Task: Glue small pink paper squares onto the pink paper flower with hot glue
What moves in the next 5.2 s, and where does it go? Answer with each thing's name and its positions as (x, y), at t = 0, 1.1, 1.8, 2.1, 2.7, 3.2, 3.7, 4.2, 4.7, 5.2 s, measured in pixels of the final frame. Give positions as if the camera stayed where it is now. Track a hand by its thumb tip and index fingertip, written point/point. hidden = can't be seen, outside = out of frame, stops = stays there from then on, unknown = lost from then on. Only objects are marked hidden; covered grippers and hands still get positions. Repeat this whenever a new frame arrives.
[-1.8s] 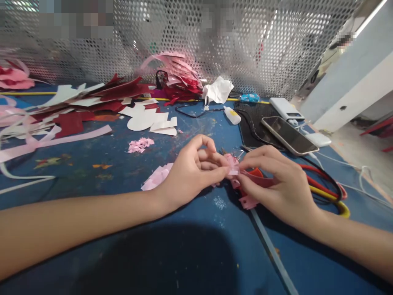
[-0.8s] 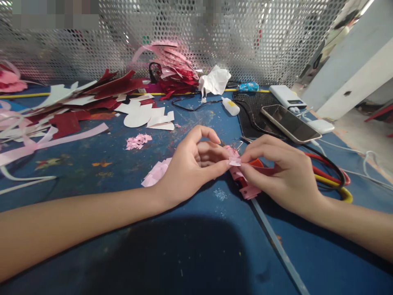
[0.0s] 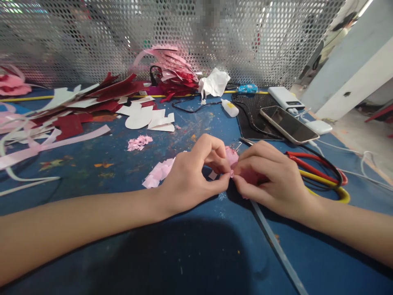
small pink paper square: (232, 174) (231, 168) (229, 159) (236, 163) (115, 110) (130, 139) hidden hidden hidden hidden
small pink paper square: hidden hidden hidden (216, 159) (216, 159) (216, 159) (216, 159) (214, 159) (211, 159) (223, 166)
left hand: (228, 176)/(222, 161) (229, 170)/(213, 154) (225, 160)/(219, 154) (249, 250)/(238, 246) (234, 263)/(236, 260) (245, 267)/(246, 259) (251, 259)/(241, 250) (248, 254)/(240, 246) (244, 250)/(242, 239) (247, 226)/(242, 220)
right hand: (235, 174)/(237, 178) (234, 173)/(234, 171) (242, 168)/(234, 166) (241, 170)/(238, 166) (133, 123)/(119, 122) (133, 141)/(131, 138) (176, 141)/(174, 142) (209, 153)/(211, 158) (212, 154)/(213, 155) (208, 156)/(194, 157)

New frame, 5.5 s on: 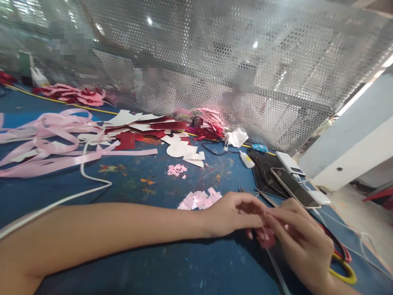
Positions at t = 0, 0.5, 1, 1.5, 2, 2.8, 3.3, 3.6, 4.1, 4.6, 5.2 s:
pink hot glue gun: (265, 235) (265, 235) (264, 220) (281, 236) (277, 234) (262, 217) stops
small pink paper square: (265, 216) (263, 208) (242, 184) (245, 184) (244, 186) (268, 228) (268, 225) (269, 225) (268, 226) (264, 236) hidden
left hand: (274, 224)/(270, 221) (265, 205)/(261, 208) (244, 184)/(242, 184) (247, 185)/(245, 185) (246, 186)/(245, 186) (275, 229)/(273, 227) (274, 226)/(270, 226) (268, 225)/(265, 211) (267, 227)/(264, 209) (257, 234)/(266, 221) (262, 240)/(271, 251)
right hand: (268, 220)/(265, 213) (269, 216)/(265, 209) (282, 233)/(267, 214) (282, 225)/(276, 227) (280, 224)/(276, 228) (273, 232)/(271, 226) (274, 229)/(273, 231) (276, 229)/(274, 230) (275, 232)/(275, 235) (269, 239)/(278, 254) (277, 257)/(281, 272)

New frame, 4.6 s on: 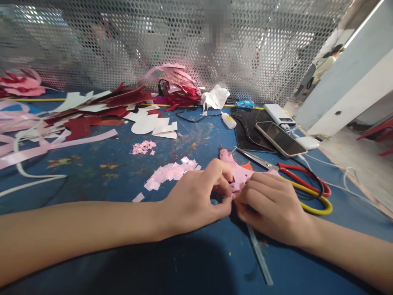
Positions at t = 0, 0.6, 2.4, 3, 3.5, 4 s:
small pink paper square: (139, 197) (139, 197) (139, 197) (139, 197) (139, 197) (134, 211)
left hand: (225, 197)/(229, 184) (227, 203)/(231, 214) (240, 244)/(227, 244) stops
right hand: (237, 199)/(247, 211) (240, 217)/(248, 227) (180, 140)/(177, 123) (141, 139)/(118, 129) (171, 190)/(147, 183) (135, 220)/(133, 224)

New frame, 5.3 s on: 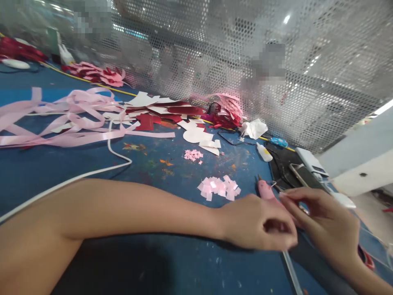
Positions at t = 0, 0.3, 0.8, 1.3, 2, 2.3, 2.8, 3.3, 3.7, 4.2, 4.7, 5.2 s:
pink hot glue gun: (268, 193) (268, 193) (279, 206) (295, 223) (299, 224) (299, 224) (282, 208) (283, 203) stops
small pink paper square: (281, 194) (282, 204) (270, 190) (262, 177) (262, 178) (262, 177) (275, 197) (278, 213) (278, 216) (280, 213) (279, 216) hidden
left hand: (291, 243)/(290, 243) (287, 203)/(284, 201) (278, 192)/(273, 195) (265, 176)/(262, 179) (265, 176)/(264, 179) (264, 176)/(263, 179) (277, 194)/(276, 196) (285, 218)/(283, 215) (286, 221)/(285, 219) (285, 217)/(283, 202) (279, 215)/(279, 201) (279, 215)/(286, 216)
right hand: (282, 201)/(286, 197) (284, 211)/(294, 213) (290, 216)/(286, 199) (300, 220)/(294, 216) (302, 219)/(296, 225) (301, 218)/(297, 224) (288, 217)/(283, 193) (287, 220)/(285, 211) (287, 221)/(287, 220) (288, 221)/(288, 220) (285, 224)/(287, 226) (285, 222)/(288, 233)

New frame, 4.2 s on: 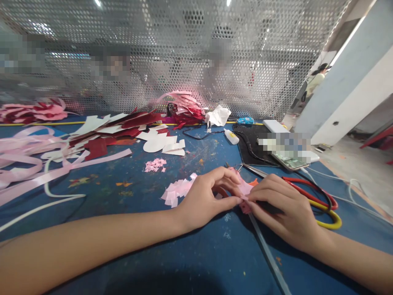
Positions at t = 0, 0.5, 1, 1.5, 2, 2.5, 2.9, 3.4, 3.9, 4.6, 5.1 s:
small pink paper square: (217, 198) (217, 198) (217, 198) (217, 198) (217, 198) (217, 198) (217, 198) (217, 198) (217, 198) (218, 196) (216, 179)
left hand: (243, 202)/(239, 188) (240, 202)/(233, 189) (238, 203)/(242, 202) (243, 212)/(246, 219) (239, 206)/(244, 208) (196, 185)/(198, 187) (157, 154)/(160, 162) (168, 171)/(174, 165) (166, 169)/(173, 166) (223, 201)/(222, 197) (214, 179)/(216, 180)
right hand: (250, 203)/(248, 204) (250, 207)/(249, 210) (248, 206)/(252, 216) (249, 204)/(260, 217) (248, 198)/(265, 212) (247, 220)/(264, 231) (247, 222)/(260, 233) (250, 217)/(244, 218) (249, 221)/(243, 223) (250, 200)/(244, 197) (258, 198)/(245, 180)

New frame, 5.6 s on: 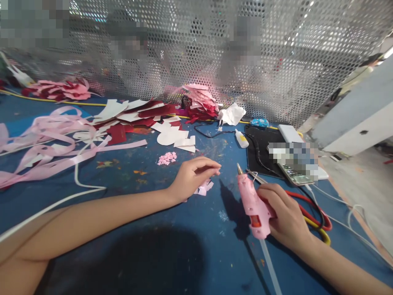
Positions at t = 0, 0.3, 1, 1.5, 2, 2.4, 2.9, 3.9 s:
pink hot glue gun: (254, 206) (258, 206) (251, 214) (251, 213) (251, 213) (250, 206) (246, 196) (239, 193)
small pink paper square: (219, 170) (217, 172) (220, 176) (220, 176) (220, 176) (219, 177) (222, 183) (234, 214)
left hand: (217, 170)/(220, 170) (218, 170)/(214, 162) (220, 178)/(208, 162) (219, 178)/(209, 163) (220, 179)/(209, 164) (220, 176)/(208, 164) (221, 185)/(212, 173) (235, 219)/(224, 196)
right hand: (263, 205)/(255, 196) (260, 205)/(253, 197) (256, 208)/(248, 207) (256, 206)/(250, 208) (256, 206)/(251, 208) (254, 202)/(253, 206) (251, 207)/(252, 180) (241, 217)/(237, 215)

